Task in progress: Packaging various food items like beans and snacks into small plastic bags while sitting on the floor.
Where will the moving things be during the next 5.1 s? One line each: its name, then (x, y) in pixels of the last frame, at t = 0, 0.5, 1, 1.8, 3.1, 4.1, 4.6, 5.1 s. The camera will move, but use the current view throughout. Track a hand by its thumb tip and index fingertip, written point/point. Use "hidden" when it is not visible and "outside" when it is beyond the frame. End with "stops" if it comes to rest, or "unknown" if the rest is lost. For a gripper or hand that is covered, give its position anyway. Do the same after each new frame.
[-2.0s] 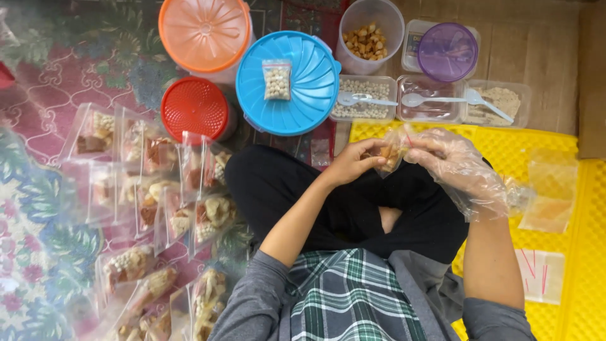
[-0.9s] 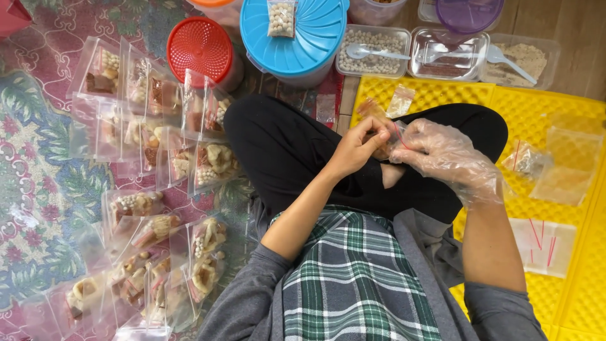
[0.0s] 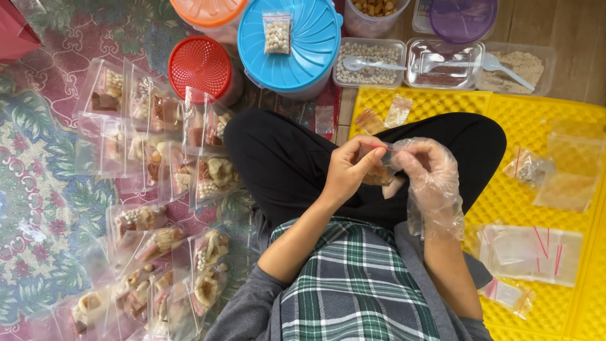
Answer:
small zip bag of orange-brown snacks: (381, 166) (385, 168) (386, 168) (387, 172) (385, 172) (386, 168) (389, 162) (357, 127)
left hand: (387, 149)/(390, 143) (392, 158)/(394, 154) (386, 156)/(388, 153) (396, 168)/(396, 163) (393, 171)/(393, 164) (382, 160)/(382, 148) (397, 179)/(399, 158) (352, 124)/(353, 125)
right hand: (392, 155)/(397, 152) (387, 160)/(392, 158) (386, 163)/(390, 164) (389, 168)/(394, 165) (392, 166)/(397, 170) (406, 160)/(407, 162) (420, 150)/(421, 152) (408, 154)/(412, 136)

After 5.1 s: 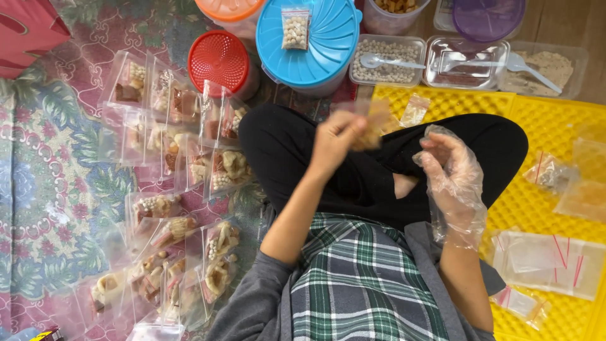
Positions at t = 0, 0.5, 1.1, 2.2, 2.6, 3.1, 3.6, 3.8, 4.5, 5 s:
small zip bag of orange-brown snacks: (372, 126) (322, 51) stops
round purple lid: (488, 13) (488, 13) (488, 13) outside outside stops
large clear plastic pouch: (583, 191) (583, 191) (583, 191) (583, 191) (583, 191) (583, 191) (583, 191) (598, 179) outside (400, 136)
left hand: (367, 122)/(368, 124) (304, 33)/(277, 10) (362, 118)/(364, 114) (361, 101)/(363, 100) (362, 100)/(364, 99) (361, 106)/(363, 103) (370, 113)/(371, 111) (370, 118)/(372, 115) (373, 118)/(378, 117) (375, 126)/(374, 119)
right hand: (423, 155)/(428, 137) (447, 160)/(450, 148) (473, 61)/(479, 53) (385, 11)/outside outside (569, 130)/(583, 122) (562, 218)/(578, 213) (548, 199)/(579, 191) outside (473, 174)/(482, 159)

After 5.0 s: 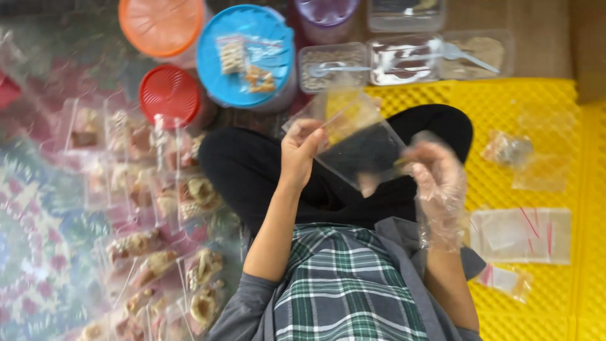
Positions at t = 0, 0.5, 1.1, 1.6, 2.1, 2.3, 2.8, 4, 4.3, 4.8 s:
large clear plastic pouch: (350, 137) (340, 153) (342, 158) (345, 153) (349, 140) (341, 134) (339, 109) (370, 142) (360, 140) (327, 150)
left hand: (322, 132)/(321, 125) (303, 183)/(329, 163) (328, 188)/(332, 176) (329, 188)/(334, 181) (329, 182)/(332, 179) (336, 161)/(334, 161) (338, 131)/(339, 134) (370, 203)/(373, 203) (349, 178)/(329, 145) (318, 128)/(301, 111)
right hand: (415, 163)/(421, 148) (364, 141)/(368, 140) (356, 155)/(357, 156) (355, 155)/(356, 156) (350, 152)/(352, 153) (338, 151)/(347, 125) (345, 136)/(358, 137) (360, 90)/(351, 98) (345, 97)/(338, 96) (306, 123)/(300, 118)

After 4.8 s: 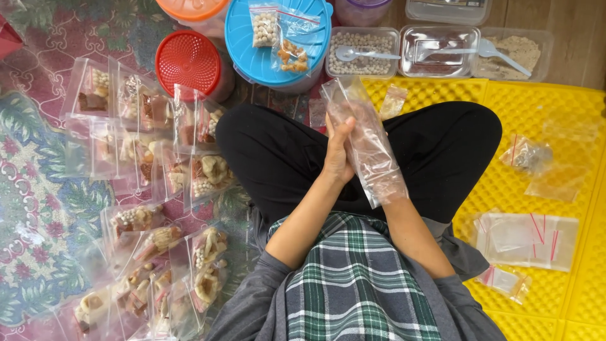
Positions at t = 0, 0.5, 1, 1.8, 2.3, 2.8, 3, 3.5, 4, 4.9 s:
large clear plastic pouch: (364, 140) (362, 137) (365, 126) (384, 92) (384, 98) (379, 99) (381, 101) (379, 105) (408, 130) (387, 159)
small zip bag of gray seeds: (526, 154) (526, 154) (526, 154) (532, 156) (536, 156) (558, 163) (554, 145) (405, 125) (395, 103) (373, 114)
left hand: (358, 116)/(335, 97) (366, 133)/(337, 116) (362, 112)/(337, 111) (371, 81)/(386, 86) (368, 84)/(389, 91) (365, 86)/(383, 90) (366, 89)/(378, 96) (374, 101)/(363, 98) (406, 137)/(392, 115) (342, 115)/(369, 89)
right hand: (352, 110)/(344, 104) (332, 130)/(327, 120) (360, 151)/(356, 136) (521, 152)/(526, 147) (518, 159)/(529, 157) (587, 159)/(570, 162) (568, 157)/(595, 155) (425, 162)/(412, 147) (402, 132)/(392, 114) (359, 152)/(346, 136)

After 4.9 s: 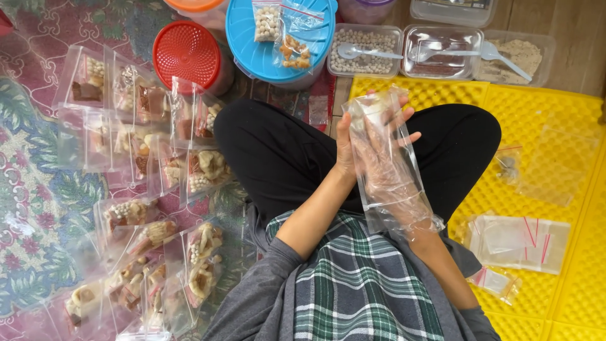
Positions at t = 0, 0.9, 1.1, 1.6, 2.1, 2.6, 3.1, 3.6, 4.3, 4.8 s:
large clear plastic pouch: (386, 159) (382, 154) (379, 153) (370, 134) (362, 128) (361, 121) stops
small zip bag of gray seeds: (375, 114) (365, 116) (360, 116) (345, 108) (344, 95) (350, 79) (352, 72) (358, 73) (346, 78) (345, 80)
clear rectangular lid: (452, 10) (452, 10) (452, 10) (452, 10) (452, 10) outside outside (521, 48) stops
rectangular lid with durian label: (452, 7) (452, 7) (452, 7) (452, 7) (452, 7) (452, 7) (452, 7) (452, 7) outside outside
left hand: (343, 113)/(371, 88) (327, 102)/(377, 87) (324, 101)/(363, 85) (318, 93)/(345, 88) (318, 85)/(349, 83) (322, 72)/(348, 72) (326, 70)/(351, 66) (330, 70)/(354, 67) (321, 73)/(345, 71) (320, 74)/(345, 73)
right hand: (359, 152)/(347, 134) (353, 173)/(338, 154) (357, 175)/(343, 156) (418, 212)/(393, 185) (513, 55)/(508, 47) (486, 6)/(497, 8) (557, 30)/(557, 25) (552, 72)/(549, 75) (482, 9)/(487, 10) (494, 7)/(491, 6)

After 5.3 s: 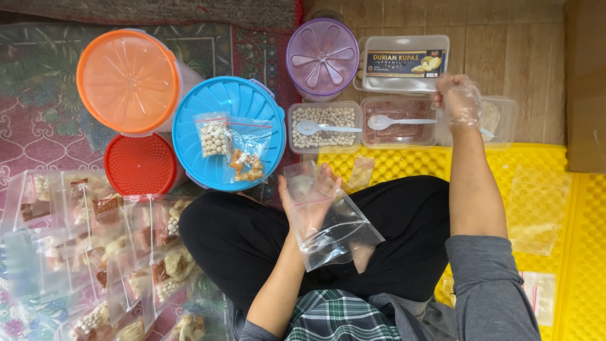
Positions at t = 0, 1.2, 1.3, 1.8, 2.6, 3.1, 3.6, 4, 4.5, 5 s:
large clear plastic pouch: (329, 216) (323, 230) (323, 228) (324, 227) (324, 219) (326, 219) (321, 209) (313, 222) (317, 241) (306, 256)
small zip bag of gray seeds: (302, 185) (301, 202) (302, 200) (301, 197) (298, 191) (300, 193) hidden hidden hidden hidden
rectangular lid with durian label: (405, 63) (375, 74) (383, 69) (399, 76) (456, 128) stops
small round beige nut: hidden hidden hidden hidden hidden hidden (413, 135) (332, 263) (319, 236) hidden
left hand: (279, 174)/(304, 170) (276, 184)/(302, 178) (277, 183)/(297, 176) (278, 179)/(297, 171) (278, 178)/(297, 173) (277, 174)/(297, 171) (270, 182)/(292, 180) (260, 202)/(294, 194) (255, 216)/(281, 206) (244, 230)/(269, 215)
right hand: (440, 82)/(442, 81) (375, 89)/(381, 82) (370, 99)/(385, 94) (359, 94)/(366, 94) (404, 71)/(409, 72) (379, 81)/(376, 84) (408, 137)/(415, 122) (331, 280)/(333, 272) (326, 320)/(324, 312) outside/(311, 329)

